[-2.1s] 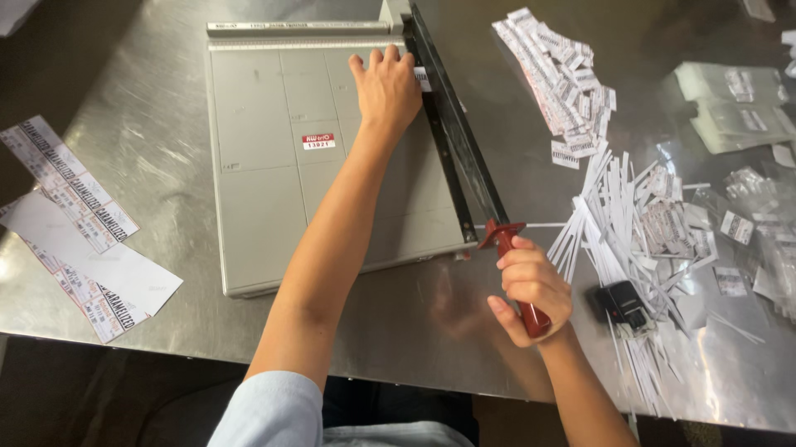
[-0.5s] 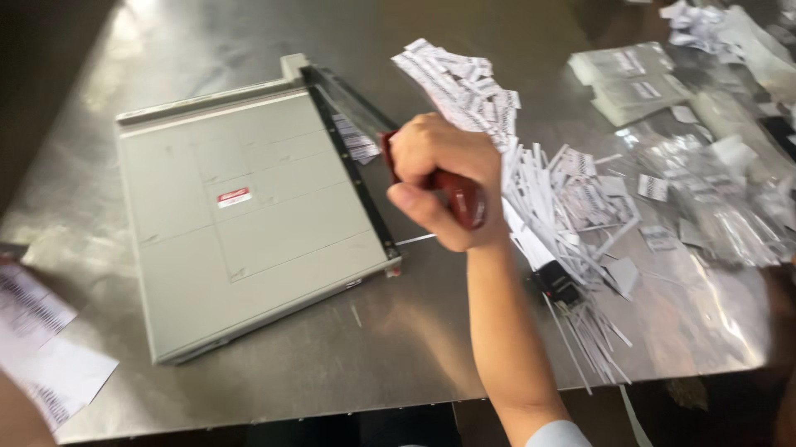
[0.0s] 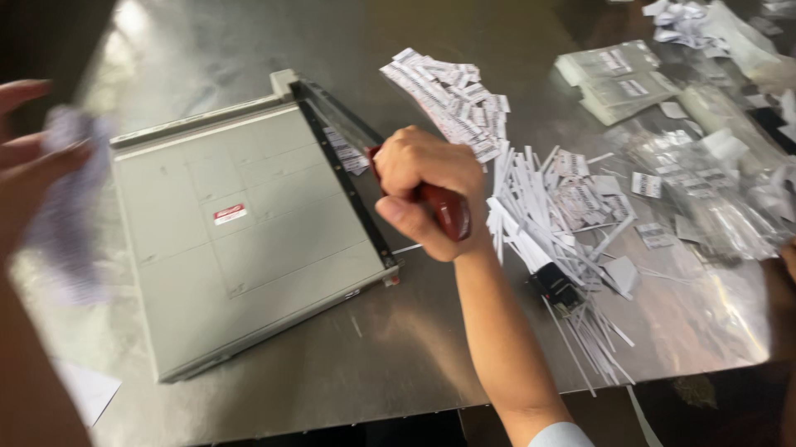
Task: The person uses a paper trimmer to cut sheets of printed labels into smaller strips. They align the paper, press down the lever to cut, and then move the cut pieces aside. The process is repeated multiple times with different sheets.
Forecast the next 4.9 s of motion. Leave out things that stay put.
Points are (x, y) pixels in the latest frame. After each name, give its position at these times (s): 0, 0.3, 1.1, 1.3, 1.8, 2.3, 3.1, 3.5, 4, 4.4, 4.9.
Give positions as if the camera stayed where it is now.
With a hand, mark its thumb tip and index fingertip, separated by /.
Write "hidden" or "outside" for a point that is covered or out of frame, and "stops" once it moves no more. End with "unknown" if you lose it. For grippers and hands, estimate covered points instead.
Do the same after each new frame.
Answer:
red-handled trimmer blade lever: (369, 149) (364, 150) (355, 165) (360, 173) (363, 177) (364, 178) (355, 175) (346, 157) (360, 174) (369, 183) (373, 200)
printed label strip: hidden (251, 181) (271, 137) (268, 128) (263, 129) (263, 130) (250, 125) (267, 128) (284, 131) stops
right hand: (381, 205)/(406, 201) (391, 195)/(411, 193) (402, 242)/(420, 234) (406, 265)/(422, 254) (407, 278)/(422, 267) (409, 280)/(423, 268) (405, 274)/(418, 258) (397, 234)/(417, 219) (406, 263)/(422, 252) (413, 280)/(427, 271) (408, 299)/(423, 291)

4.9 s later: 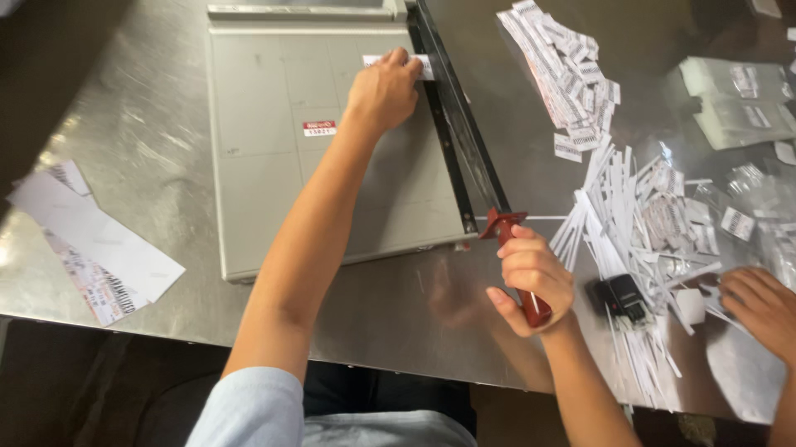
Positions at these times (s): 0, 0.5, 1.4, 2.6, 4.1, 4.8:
red-handled trimmer blade lever: (479, 168) (521, 108) (486, 144) (526, 111) (564, 126) (574, 132)
printed label strip: (398, 67) (417, 67) (420, 64) (444, 88) (490, 105) (490, 105)
printed label strip with white back: (97, 236) (97, 236) (97, 236) (97, 236) (310, 104) (376, 120)
left hand: (408, 85)/(413, 68) (394, 77)/(394, 67) (410, 85)/(408, 72) (425, 99)/(436, 67) (253, 42)/(273, 60) (320, 95)/(301, 46)
right hand: (491, 281)/(508, 277) (578, 204)/(587, 191) (517, 260)/(527, 253) (646, 174)/(625, 161) (662, 178)/(642, 167) (650, 183)/(636, 177)

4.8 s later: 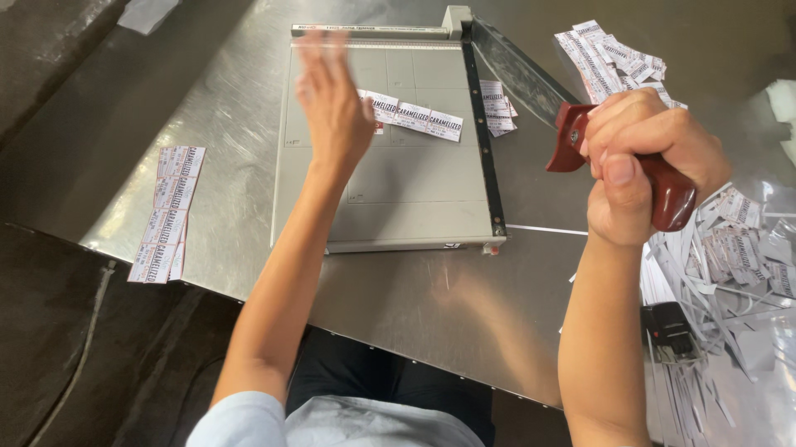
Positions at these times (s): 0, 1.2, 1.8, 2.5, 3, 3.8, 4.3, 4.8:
red-handled trimmer blade lever: (553, 112) (507, 137) (504, 140) (496, 152) (524, 107) (502, 147) (494, 156) (509, 114)
printed label strip with white back: (405, 115) (422, 74) (419, 77) (417, 73) (434, 78) (434, 81) (433, 83) (457, 85)
left hand: (368, 101)/(354, 58) (454, 101)/(457, 80) (464, 99)/(460, 82) (464, 99)/(460, 83) (444, 93)/(436, 81) (458, 104)/(459, 84) (458, 104)/(459, 85) (449, 100)/(445, 89)
right hand: (616, 154)/(617, 156) (524, 246)/(538, 241) (524, 252)/(540, 246) (507, 267)/(523, 261) (572, 178)/(590, 171) (524, 250)/(536, 246) (509, 263)/(523, 260) (560, 194)/(573, 191)

